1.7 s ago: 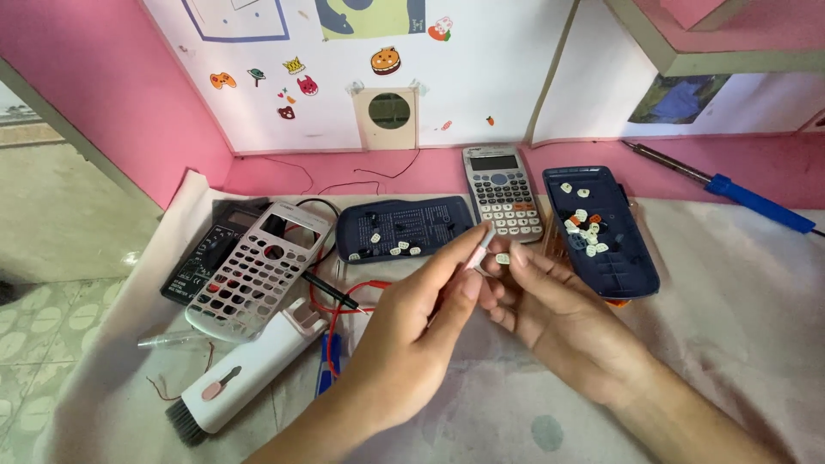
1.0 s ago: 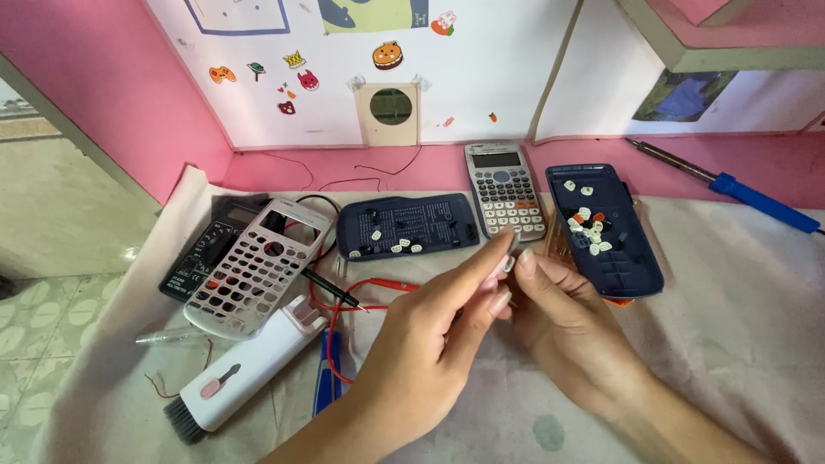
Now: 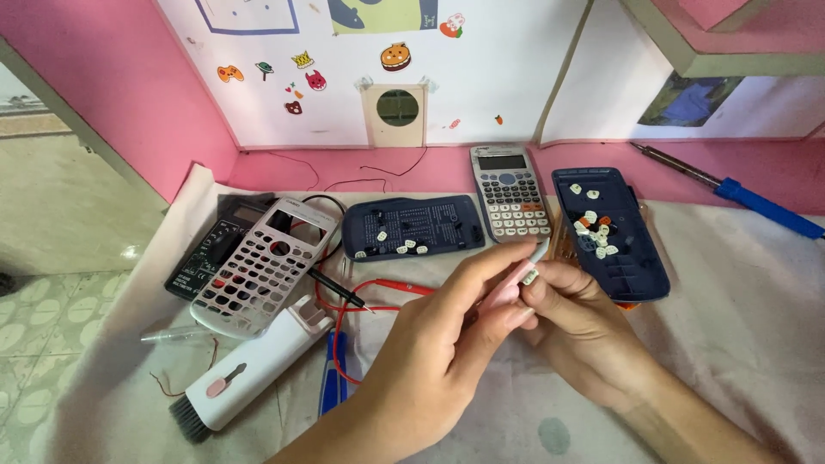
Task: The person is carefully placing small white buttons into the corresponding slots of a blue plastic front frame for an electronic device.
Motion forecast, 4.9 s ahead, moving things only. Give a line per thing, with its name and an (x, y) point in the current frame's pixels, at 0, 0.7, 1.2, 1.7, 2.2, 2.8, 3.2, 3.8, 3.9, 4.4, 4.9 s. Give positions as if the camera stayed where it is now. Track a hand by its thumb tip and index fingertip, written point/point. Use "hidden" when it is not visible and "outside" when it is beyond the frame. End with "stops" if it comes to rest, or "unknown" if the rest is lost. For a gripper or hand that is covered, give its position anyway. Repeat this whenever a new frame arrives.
left hand: (516, 308)/(531, 243) (518, 313)/(528, 247) (516, 315)/(529, 273) (515, 312)/(525, 266) (518, 311)/(531, 266) (521, 316)/(535, 279) (528, 318)/(539, 277) (516, 304)/(525, 288) (516, 306)/(530, 261) (509, 305)/(528, 266) (513, 307)/(527, 284)
right hand: (528, 284)/(513, 284) (529, 281)/(498, 289) (529, 282)/(514, 299) (518, 285)/(498, 297) (527, 268)/(508, 273) (537, 276)/(525, 304) (533, 280)/(523, 295) (530, 280)/(507, 278) (529, 278)/(502, 277) (523, 283)/(500, 276) (523, 279)/(510, 302)

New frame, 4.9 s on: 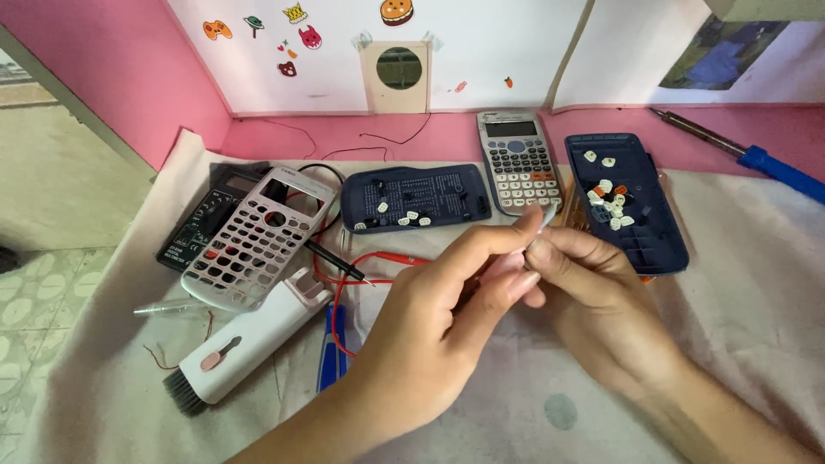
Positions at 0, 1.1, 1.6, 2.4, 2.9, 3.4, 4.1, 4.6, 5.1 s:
pink pen-shaped cleaning tool: (508, 264) (495, 250) (505, 262) (504, 263) (481, 242) (491, 249) (492, 249) (494, 256) (490, 257)
small white calculator button: hidden (544, 220) (534, 241) hidden hidden (520, 229) (517, 237) stops
left hand: (523, 276)/(538, 251) (508, 265)/(525, 210) (522, 275)/(541, 224) (522, 275)/(540, 239) (497, 255)/(506, 202) (509, 265)/(519, 209) (507, 265)/(521, 208) (515, 268)/(528, 214) (514, 267)/(524, 224)
right hand: (532, 248)/(517, 273) (552, 230)/(530, 240) (541, 246)/(527, 247) (543, 238)/(531, 249) (540, 240)/(523, 224) (535, 239)/(513, 221) (526, 253)/(514, 225) (526, 258)/(522, 231) (528, 255)/(532, 214)

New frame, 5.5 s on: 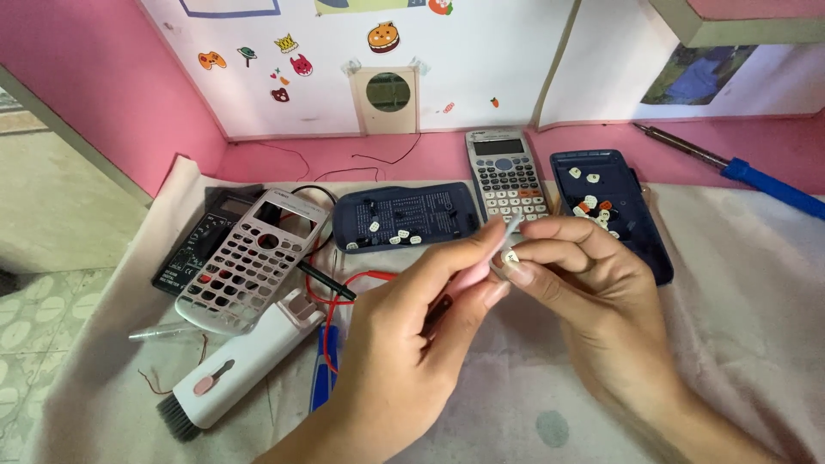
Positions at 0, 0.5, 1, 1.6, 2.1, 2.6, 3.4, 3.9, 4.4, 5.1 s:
pink pen-shaped cleaning tool: (473, 275) (475, 281) (467, 266) (459, 284) (477, 279) (475, 281) (471, 280) (474, 280) stops
small white calculator button: (509, 256) (514, 256) (528, 246) (529, 250) (515, 260) (513, 259) (516, 256) (525, 250) (522, 258) (516, 256)
left hand: (497, 289)/(500, 232) (498, 293)/(502, 266) (488, 283)/(496, 222) (456, 262)/(502, 220) (496, 293)/(507, 229) (501, 293)/(508, 238) (496, 290)/(499, 236) (495, 291)/(500, 235) (503, 296)/(510, 242) (503, 294)/(507, 237)
right hand: (520, 271)/(526, 231) (522, 266)/(539, 223) (539, 260)/(544, 218) (536, 273)/(532, 238) (531, 276)/(526, 245) (528, 272)/(560, 270) (529, 269)/(560, 267) (540, 271)/(529, 232) (530, 272)/(521, 250) (526, 269)/(523, 236)

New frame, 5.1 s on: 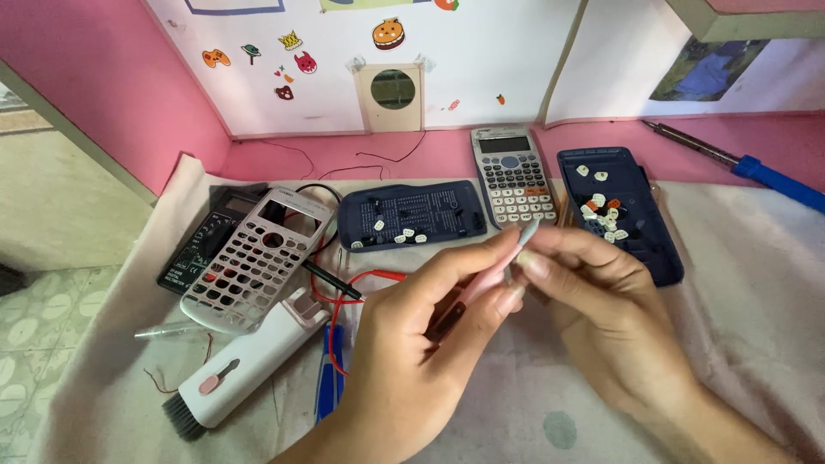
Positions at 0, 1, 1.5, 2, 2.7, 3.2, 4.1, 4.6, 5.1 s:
pink pen-shaped cleaning tool: (486, 280) (491, 283) (488, 280) (494, 280) (509, 289) (450, 243) (425, 225) (339, 210) (404, 252)
small white calculator button: (523, 256) (524, 255) (524, 248) (530, 246) (587, 238) (634, 231) stops
left hand: (511, 295)/(515, 237) (513, 299)/(520, 237) (507, 295)/(518, 233) (508, 297)/(511, 235) (529, 311)/(535, 242) (468, 260)/(467, 202) (441, 240)/(435, 188) (360, 209)/(357, 198) (400, 253)/(425, 237)
right hand: (534, 269)/(530, 235) (528, 273)/(531, 241) (533, 269)/(526, 234) (533, 253)/(494, 252) (535, 273)/(490, 298) (521, 247)/(488, 243) (555, 232)/(554, 234) (590, 212)/(585, 199) (497, 276)/(491, 268)

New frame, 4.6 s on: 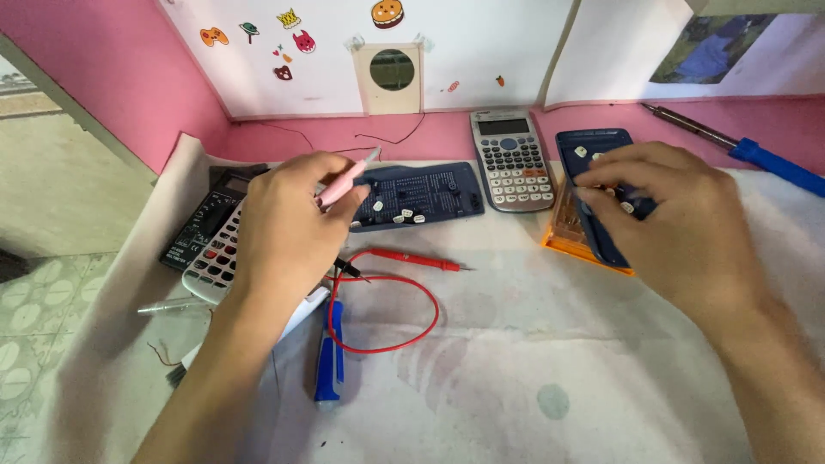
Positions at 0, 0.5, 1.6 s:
pink pen-shaped cleaning tool: (338, 188) (402, 232) (433, 232)
small white calculator button: (419, 218) hidden (489, 249)
left hand: (359, 188)/(356, 177) (399, 233)/(424, 217) (479, 247)/(470, 227)
right hand: (586, 190)/(582, 178) (494, 252)/(488, 244) (491, 265)/(484, 232)

